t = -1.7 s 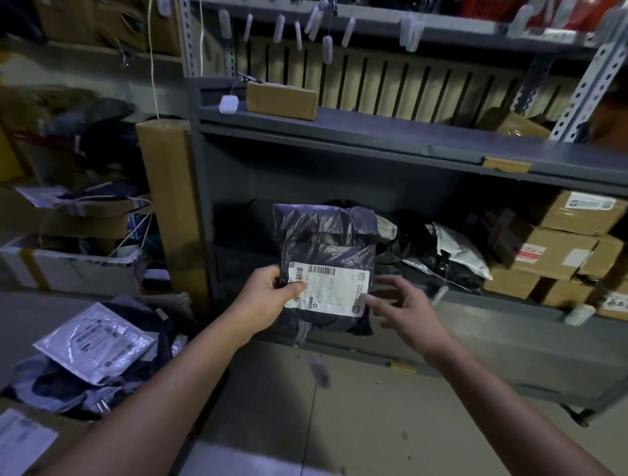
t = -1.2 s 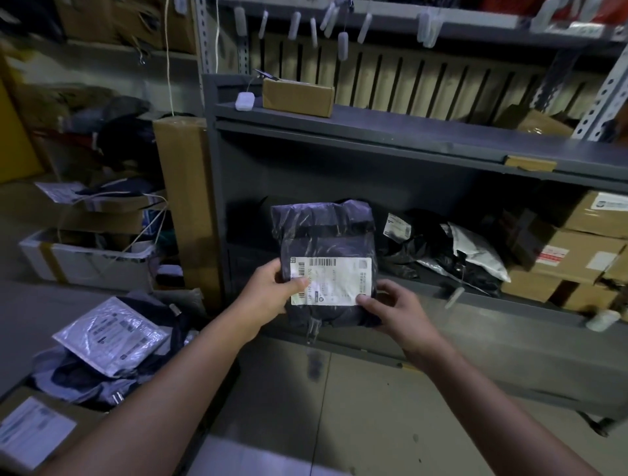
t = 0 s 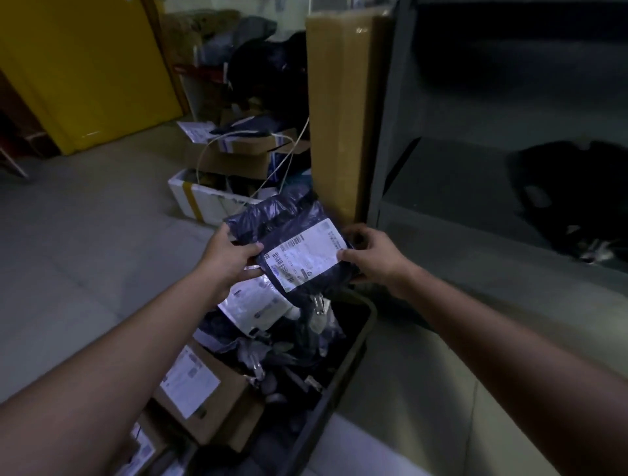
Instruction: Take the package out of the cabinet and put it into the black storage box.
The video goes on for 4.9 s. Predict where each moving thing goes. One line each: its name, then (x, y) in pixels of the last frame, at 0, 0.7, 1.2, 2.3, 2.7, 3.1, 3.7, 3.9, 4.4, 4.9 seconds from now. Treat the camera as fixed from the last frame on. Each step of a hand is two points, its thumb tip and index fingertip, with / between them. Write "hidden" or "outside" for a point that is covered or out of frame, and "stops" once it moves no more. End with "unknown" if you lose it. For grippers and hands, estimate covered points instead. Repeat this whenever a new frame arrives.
small dark plastic mailer bag: (292, 245) (252, 289) (254, 293) hidden hidden hidden hidden (254, 285) stops
large black plastic mailer bag: (574, 196) (574, 196) (574, 196) (574, 196) (592, 208) (575, 210) (618, 215) outside outside outside
left hand: (261, 245)/(251, 225) (228, 296)/(218, 285) (221, 299)/(207, 308) outside outside/(627, 180) outside/(597, 177) outside outside outside outside
right hand: (340, 251)/(340, 232) (284, 288)/(281, 277) (294, 276)/(296, 271) outside outside outside outside outside outside outside

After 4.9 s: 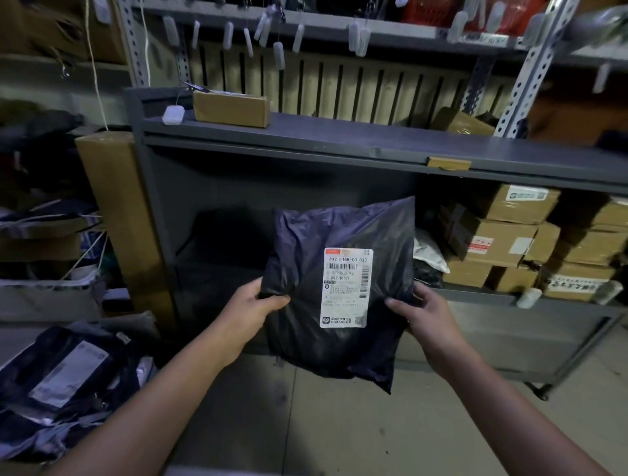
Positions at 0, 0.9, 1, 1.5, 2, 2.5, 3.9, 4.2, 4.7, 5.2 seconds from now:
large black plastic mailer bag: (339, 291) (328, 356) (310, 342) (344, 313) (358, 319) (356, 315) (341, 328) (312, 350) (326, 343) (340, 322)
left hand: (288, 298)/(295, 287) (283, 308)/(289, 296) (286, 302)/(291, 277) (304, 307)/(334, 296) (303, 319)/(282, 269) (286, 309)/(268, 277) (266, 328)/(269, 291) (270, 317)/(275, 317) (290, 333)/(302, 308) (285, 315)/(249, 294)
right hand: (384, 300)/(385, 282) (390, 332)/(373, 321) (400, 335)/(371, 322) (414, 276)/(381, 310) (404, 309)/(390, 287) (403, 308)/(388, 282) (393, 316)/(377, 294) (391, 353)/(373, 321) (359, 389)/(362, 358) (369, 358)/(366, 343)

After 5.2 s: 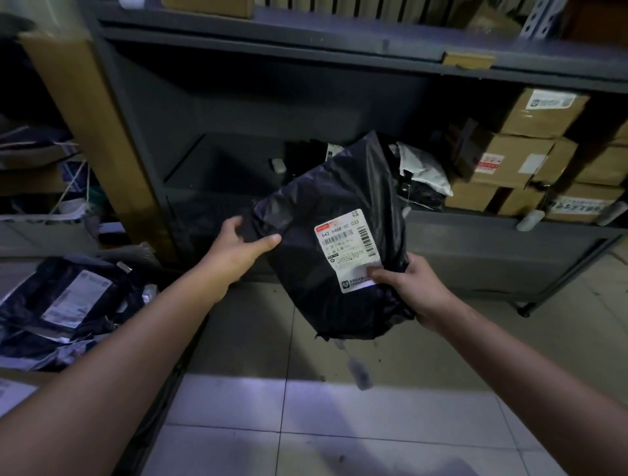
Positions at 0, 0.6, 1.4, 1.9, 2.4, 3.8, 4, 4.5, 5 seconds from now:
large black plastic mailer bag: (339, 240) (361, 215) (322, 302) (289, 262) (204, 258) (63, 302) (66, 309) (57, 306) (73, 294)
left hand: (282, 234)/(243, 216) (304, 253)/(299, 256) (308, 259)/(310, 244) (248, 252)/(242, 246) (161, 228)/(162, 216) (18, 316)/outside (24, 328)/outside outside (101, 249)/(95, 238)
right hand: (368, 274)/(365, 261) (363, 275)/(355, 258) (346, 290)/(343, 259) (322, 244)/(320, 236) (250, 222)/(250, 218) (85, 263)/(83, 245) (85, 272)/(77, 255) (87, 259)/(97, 249) (189, 203)/(192, 202)

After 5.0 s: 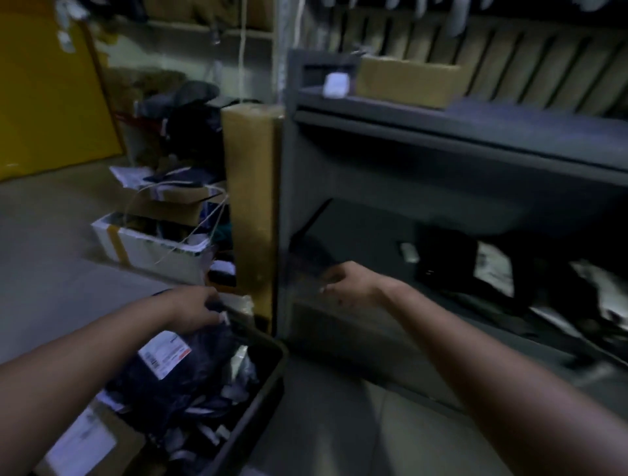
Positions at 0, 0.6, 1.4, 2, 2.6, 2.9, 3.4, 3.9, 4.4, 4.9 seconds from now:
white padded mailer with clip: (603, 290) (603, 290) (592, 300) (578, 295) (566, 338) (516, 369) (490, 382) (500, 371) (483, 402) (525, 406)
left hand: (223, 317)/(219, 299) (457, 285)/(442, 265) (623, 287)/(613, 292) outside/(623, 294) outside (567, 411)/(556, 387) (515, 405)/(519, 389) (504, 401)/(520, 398) (522, 435)/(535, 416) (551, 470)/outside
right hand: (322, 290)/(322, 286) (602, 310)/(590, 308) outside outside outside outside (610, 464)/(596, 423) (612, 460)/(625, 431) outside/(606, 453) outside/(587, 444)

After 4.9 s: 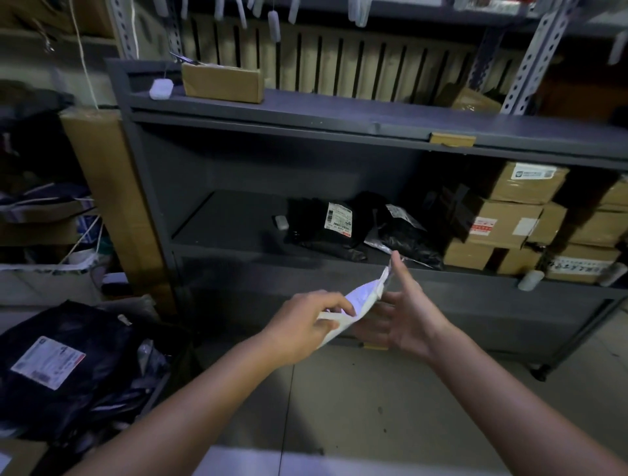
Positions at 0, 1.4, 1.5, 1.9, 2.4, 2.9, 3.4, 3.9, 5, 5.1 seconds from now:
white padded mailer with clip: (355, 304) (346, 319) (342, 321) (334, 290) (314, 282) (252, 273) (125, 297) (60, 338) (77, 350) (77, 350)
left hand: (334, 320)/(354, 313) (323, 303)/(330, 282) (324, 303)/(336, 282) (310, 277)/(278, 224) (289, 277)/(293, 263) (223, 267)/(229, 251) (79, 301)/(71, 277) (14, 351)/outside (3, 327)/outside (12, 312)/(5, 320)
right hand: (385, 256)/(355, 300) (355, 299)/(355, 264) (349, 314)/(347, 297) (355, 295)/(353, 286) (329, 290)/(332, 280) (268, 272)/(271, 258) (132, 284)/(130, 268) (61, 319)/(55, 308) (80, 294)/(95, 296) (93, 282)/(108, 284)

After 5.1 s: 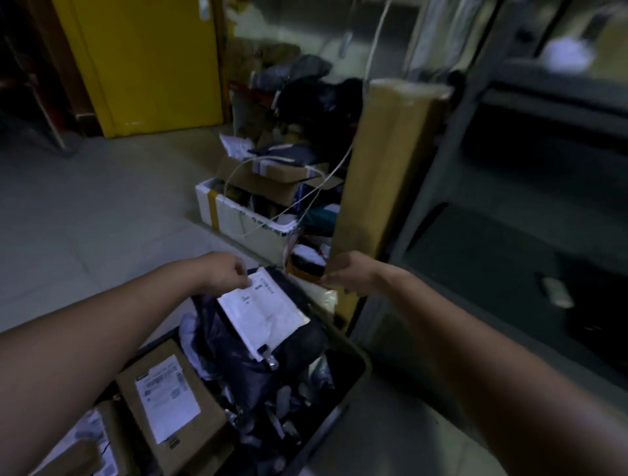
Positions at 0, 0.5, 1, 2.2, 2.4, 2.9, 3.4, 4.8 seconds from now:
left hand: (253, 280)/(243, 281) (469, 294)/(446, 282) outside outside outside outside outside outside
right hand: (323, 279)/(330, 284) outside unknown

